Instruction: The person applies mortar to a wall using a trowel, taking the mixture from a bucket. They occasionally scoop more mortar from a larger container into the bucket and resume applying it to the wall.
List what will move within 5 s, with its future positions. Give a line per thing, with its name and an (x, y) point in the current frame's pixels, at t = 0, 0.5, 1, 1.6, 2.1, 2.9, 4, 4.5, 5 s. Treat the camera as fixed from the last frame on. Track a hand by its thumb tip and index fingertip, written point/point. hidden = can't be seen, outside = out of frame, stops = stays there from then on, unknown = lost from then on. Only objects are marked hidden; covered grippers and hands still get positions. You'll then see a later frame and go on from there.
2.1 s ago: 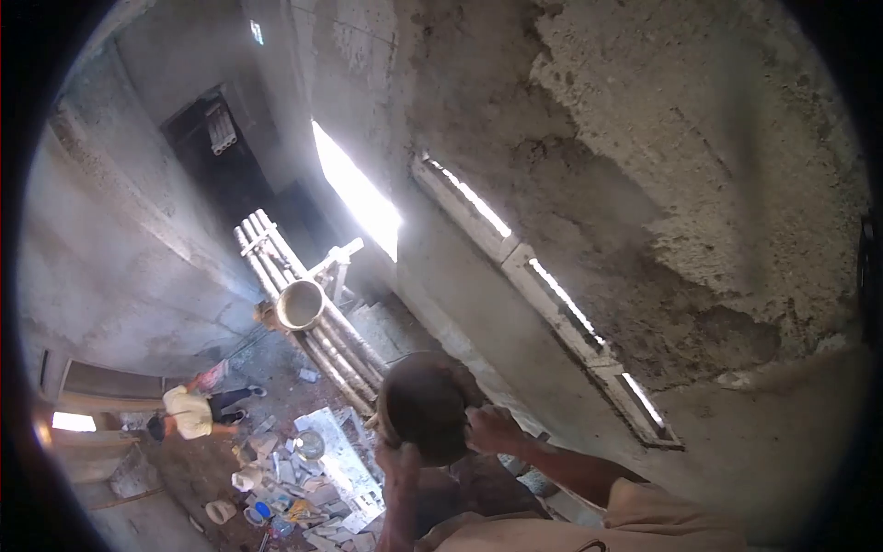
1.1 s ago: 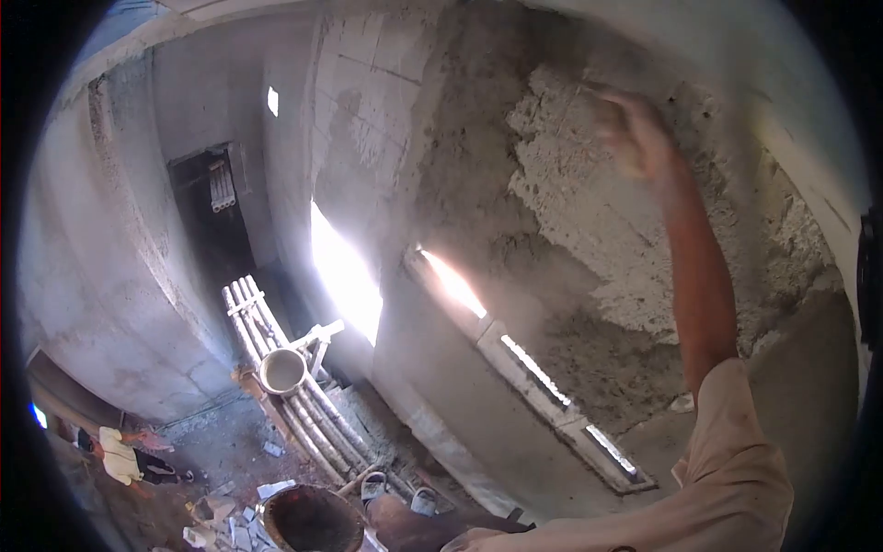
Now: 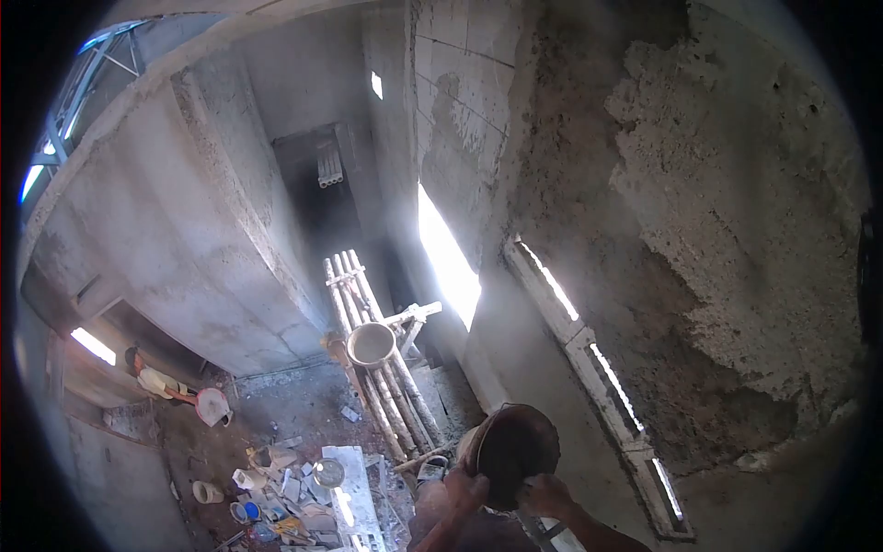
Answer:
dark mortar bucket: (510, 457) (454, 466) (366, 493) (457, 456) (524, 438) (454, 458) (473, 459) (532, 444) (519, 438)
steel masonry trowel: (516, 479) (519, 412) (662, 142) (499, 442) (540, 437) (539, 408) (500, 452) (539, 451) (522, 453)
left hand: (484, 475)/(474, 459) (434, 493)/(429, 473) (352, 511)/(353, 511) (423, 478)/(421, 461) (493, 458)/(488, 433) (429, 483)/(420, 465) (443, 480)/(440, 462) (494, 467)/(498, 437) (487, 462)/(488, 445)
right hand: (515, 496)/(525, 488) (539, 441)/(552, 432) (688, 155)/(673, 175) (523, 468)/(525, 459) (549, 468)/(558, 459) (555, 436)/(571, 428) (517, 473)/(521, 461) (549, 478)/(557, 465) (532, 475)/(542, 474)

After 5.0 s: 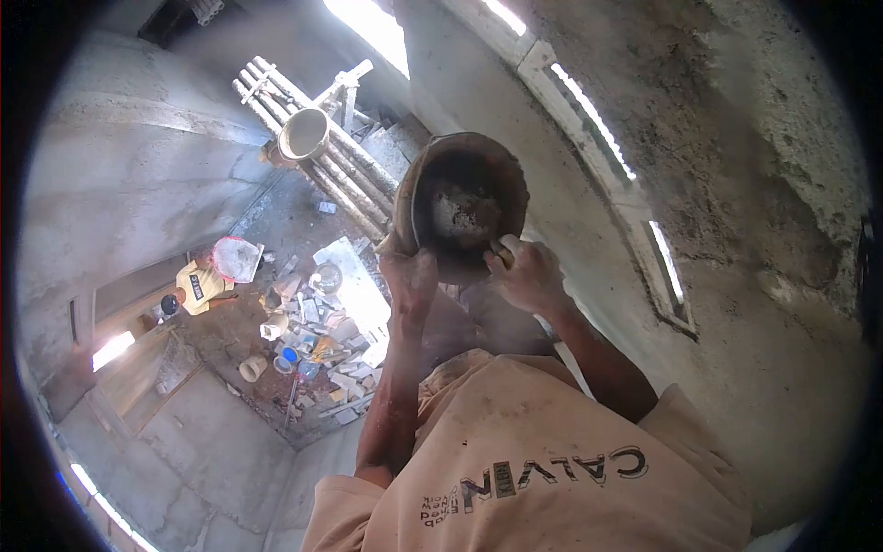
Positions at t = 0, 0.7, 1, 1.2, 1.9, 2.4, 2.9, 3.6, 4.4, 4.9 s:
dark mortar bucket: (462, 204) (374, 254) (344, 275) (330, 295) (394, 248) (443, 232) (397, 249) (343, 291) (520, 195) (448, 198)
steel masonry trowel: (472, 224) (454, 78) hidden hidden (420, 255) (448, 261) (454, 184) hidden (497, 229) (495, 185)
left hand: (425, 247)/(424, 221) (354, 296)/(340, 266) (336, 319)/(317, 301) (330, 339)/(316, 323) (372, 293)/(345, 257) (403, 279)/(394, 245) (376, 289)/(360, 265) (335, 333)/(325, 319) (486, 230)/(467, 194) (424, 243)/(419, 220)
right hand: (490, 256)/(505, 251) (497, 153)/(528, 115) unknown

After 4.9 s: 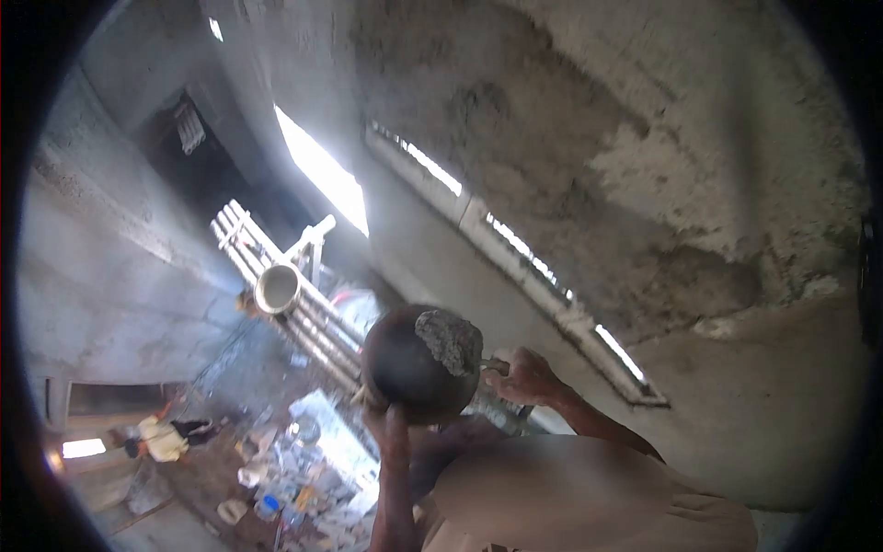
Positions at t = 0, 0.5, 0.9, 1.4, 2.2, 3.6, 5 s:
dark mortar bucket: (419, 364) (329, 429) (339, 435) (453, 369) (462, 340) (343, 429) (559, 389)
steel masonry trowel: (458, 346) (322, 270) (546, 323) (470, 371) (446, 366) (523, 427) (546, 404)
left hand: (404, 405)/(397, 385) (332, 465)/(319, 448) (335, 475)/(321, 458) (416, 392)/(417, 367) (423, 369)/(416, 333) (333, 463)/(317, 445) (525, 410)/(522, 375)
right hand: (488, 371)/(500, 363) (436, 294)/(430, 260) (591, 353)/(591, 345) (481, 394)/(481, 373) (451, 385)/(457, 386) (623, 423)/(606, 406) (548, 411)/(551, 407)

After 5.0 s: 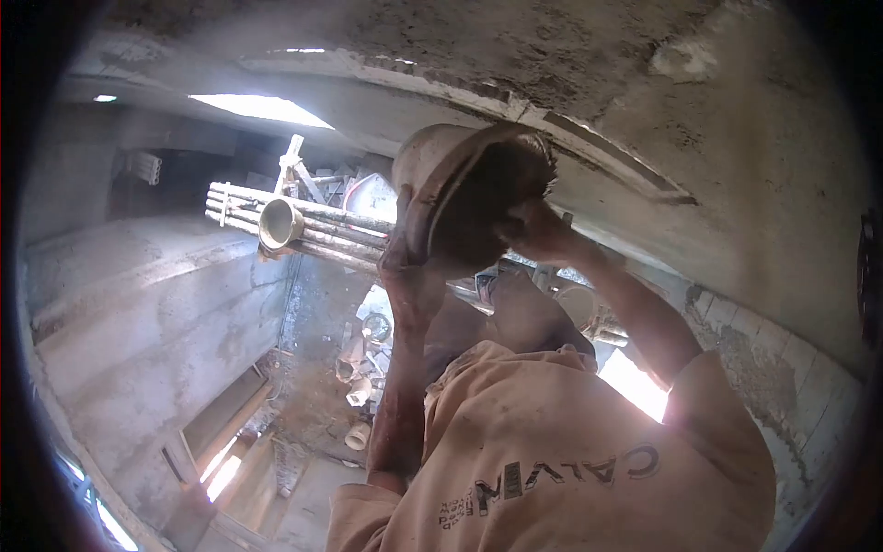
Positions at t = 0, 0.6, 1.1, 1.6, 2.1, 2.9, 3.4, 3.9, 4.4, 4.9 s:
dark mortar bucket: (473, 197) (432, 236) (371, 295) (416, 262) (486, 215) (466, 215) (413, 249) (349, 315) (358, 338) (334, 291)
steel masonry trowel: (494, 221) (464, 215) (509, 274) (572, 218) (501, 218) (458, 253) (450, 224) (335, 335) (470, 73) (394, 18)
left hand: (435, 236)/(414, 197) (403, 286)/(387, 259) (364, 341)/(350, 317) (398, 307)/(384, 282) (441, 253)/(422, 211) (431, 271)/(413, 233) (389, 290)/(382, 270) (351, 355)/(333, 341) (357, 378)/(345, 366) (330, 339)/(318, 321)
right hand: (497, 229)/(505, 223) (497, 247)/(523, 233) (646, 224)/(619, 212) (614, 261)/(620, 245) (517, 247)/(509, 225) (482, 269)/(495, 287) (481, 259)/(499, 239) (412, 344)/(418, 312) (552, 112)/(563, 121) (445, 49)/(475, 60)

